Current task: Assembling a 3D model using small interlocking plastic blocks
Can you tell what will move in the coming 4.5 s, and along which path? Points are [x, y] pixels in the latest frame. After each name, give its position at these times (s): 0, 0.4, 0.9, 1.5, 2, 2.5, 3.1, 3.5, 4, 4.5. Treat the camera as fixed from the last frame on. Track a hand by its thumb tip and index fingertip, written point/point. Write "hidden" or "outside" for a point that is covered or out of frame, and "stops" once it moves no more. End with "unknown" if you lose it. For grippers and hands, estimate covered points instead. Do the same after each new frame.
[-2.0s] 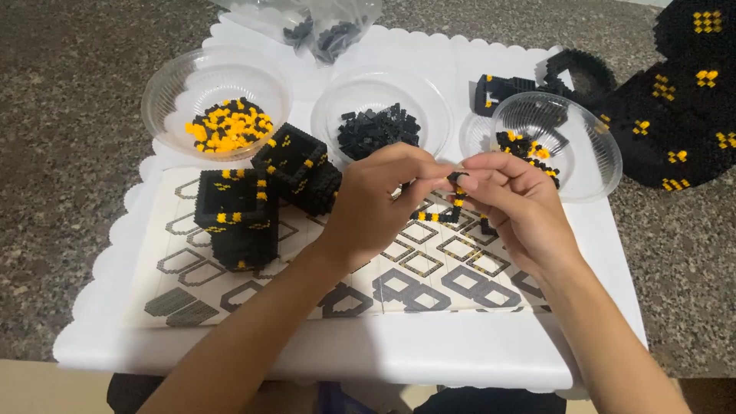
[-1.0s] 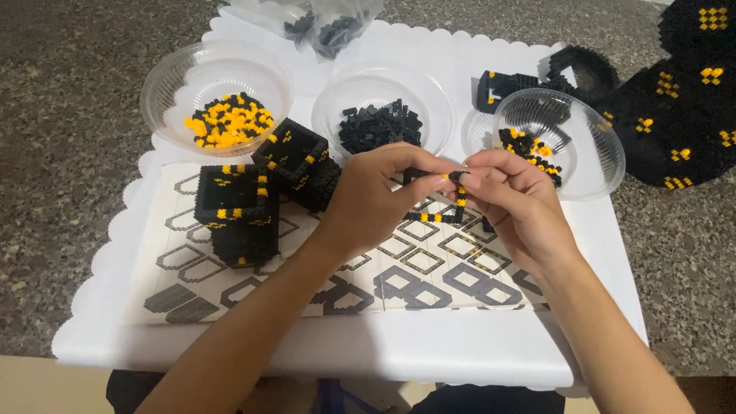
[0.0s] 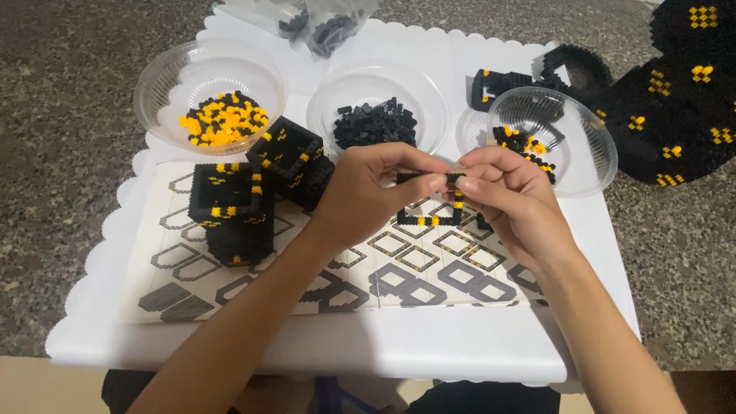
black and yellow square block frame: [430, 200] [427, 202] [424, 201] [426, 200] [433, 204] [433, 203] [447, 187] [446, 195] [465, 188] [484, 176]
left hand: [443, 181]/[448, 169] [443, 184]/[443, 159] [441, 181]/[442, 167] [437, 181]/[436, 169] [434, 184]/[436, 166] [440, 185]/[440, 173] [433, 171]/[434, 146] [435, 171]/[437, 157] [445, 179]/[447, 153] [444, 184]/[447, 166]
right hand: [469, 183]/[464, 164] [466, 185]/[463, 166] [461, 185]/[455, 166] [463, 181]/[458, 167] [461, 177]/[457, 162] [461, 180]/[454, 163] [483, 161]/[476, 147] [469, 177]/[464, 157] [478, 169]/[482, 145] [505, 153]/[511, 130]

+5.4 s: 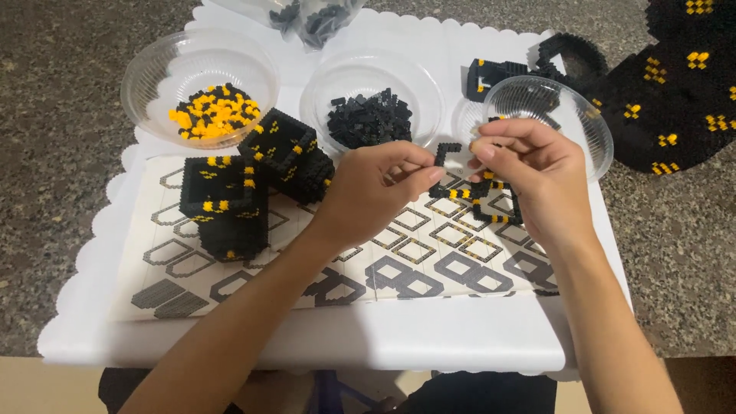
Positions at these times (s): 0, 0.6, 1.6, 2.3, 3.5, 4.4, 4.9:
black and yellow square block frame: [462, 171] [459, 166] [470, 158] [465, 182] [441, 206] stops
left hand: [436, 174]/[435, 176] [433, 169]/[425, 179] [372, 164]/[388, 145] [402, 167]/[411, 158] [396, 194]/[409, 147] [361, 143]/[378, 116] [366, 146]/[381, 141]
right hand: [479, 149]/[481, 134] [487, 145]/[476, 136] [498, 135]/[490, 129] [476, 148]/[461, 142] [451, 178]/[436, 163] [446, 180]/[430, 165] [445, 183]/[428, 167]

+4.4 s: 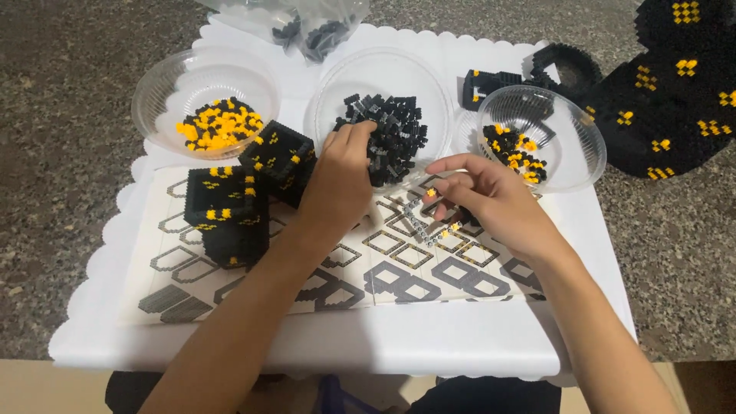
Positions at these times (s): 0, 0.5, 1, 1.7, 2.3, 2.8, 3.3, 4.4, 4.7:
left hand: [360, 152]/[375, 126] [364, 155]/[379, 150] [365, 154]/[379, 140] [393, 160]/[386, 149] [396, 157]/[395, 153] [378, 143]/[391, 137] [388, 160]/[389, 128] [352, 114]/[392, 91] [360, 124]/[393, 116]

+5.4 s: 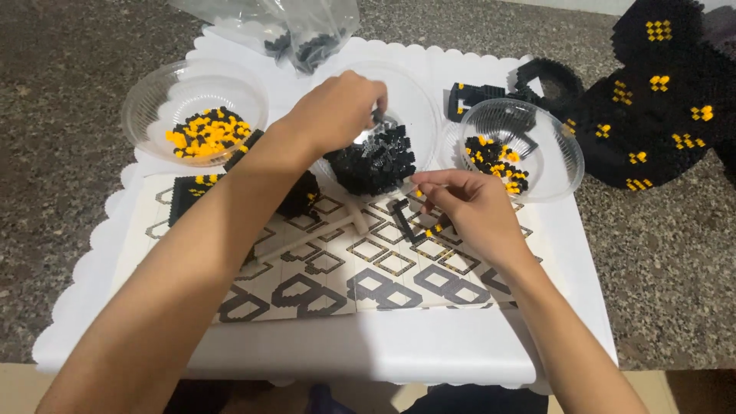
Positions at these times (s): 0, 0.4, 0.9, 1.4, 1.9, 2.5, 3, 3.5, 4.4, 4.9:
black and yellow square block frame: [421, 215] [421, 216] [422, 217] [423, 218] [427, 216] [428, 217] [430, 216] [430, 212] [427, 217] [416, 241]
clear plastic bowl of black blocks: [370, 129] [367, 129] [366, 133] [369, 130] [370, 129] [369, 128] [356, 141] stops
left hand: [348, 113]/[374, 117] [340, 153]/[354, 160] [346, 149]/[359, 152] [362, 149]/[362, 148] [371, 139]/[383, 143] [357, 151]/[371, 160] [319, 194]/[330, 201] [345, 215]/[361, 218] [200, 135]/[205, 129] [202, 106]/[212, 99]
right hand: [429, 188]/[411, 181] [425, 194]/[415, 183] [429, 193]/[419, 184] [428, 195]/[419, 186] [428, 190]/[418, 181] [430, 195]/[419, 185] [432, 190]/[420, 180] [435, 185]/[423, 176] [433, 189]/[415, 180] [416, 219]/[398, 198]

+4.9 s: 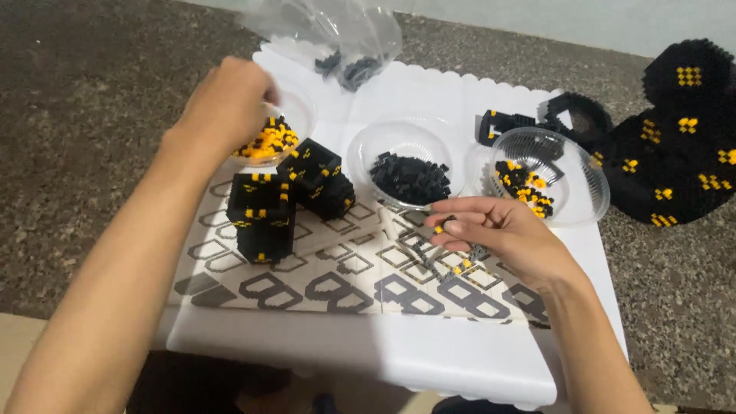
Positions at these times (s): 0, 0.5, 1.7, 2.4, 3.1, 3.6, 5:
black and yellow square block frame: [446, 251] [447, 236] [455, 215] [449, 208] [449, 209] [447, 209] [442, 253]
left hand: [261, 111]/[270, 105] [257, 138]/[264, 135] [447, 194]/[452, 188] [439, 183]/[448, 185] [443, 184]/[445, 194] [440, 184]/[442, 195] [393, 226]/[393, 212]
right hand: [449, 230]/[432, 210] [456, 208]/[440, 194] [471, 199]/[469, 180] [464, 207]/[459, 178] [467, 203]/[459, 181] [462, 201]/[456, 178] [437, 233]/[432, 231]

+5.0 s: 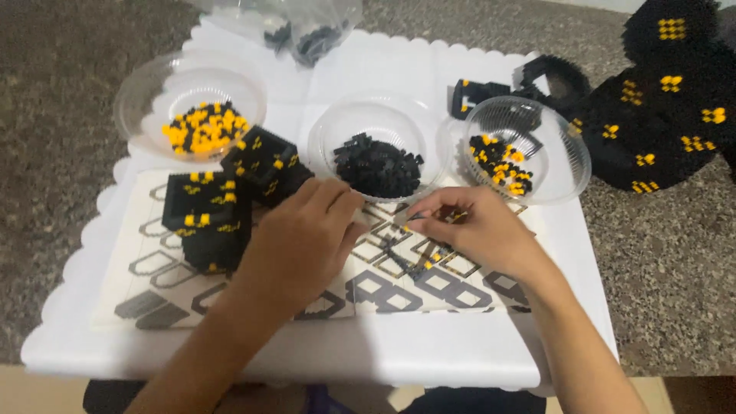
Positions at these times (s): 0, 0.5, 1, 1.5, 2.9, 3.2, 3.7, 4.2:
black and yellow square block frame: [419, 246] [413, 255] [400, 259] [396, 256] [392, 249] [385, 249] stops
long white plastic block tool: hidden [354, 225] [397, 213] [391, 221] [391, 211] [374, 202] stops
left hand: [360, 223]/[359, 208] [338, 239]/[340, 222] [382, 227]/[390, 213] [375, 237]/[385, 226] [381, 216]/[383, 207] [367, 212]/[369, 204] stops
right hand: [411, 225]/[406, 224] [424, 235]/[413, 210] [422, 282]/[405, 226] [406, 286]/[394, 206] [403, 280]/[399, 203] [494, 158]/[495, 140] [539, 183]/[510, 170] [528, 192]/[503, 171]

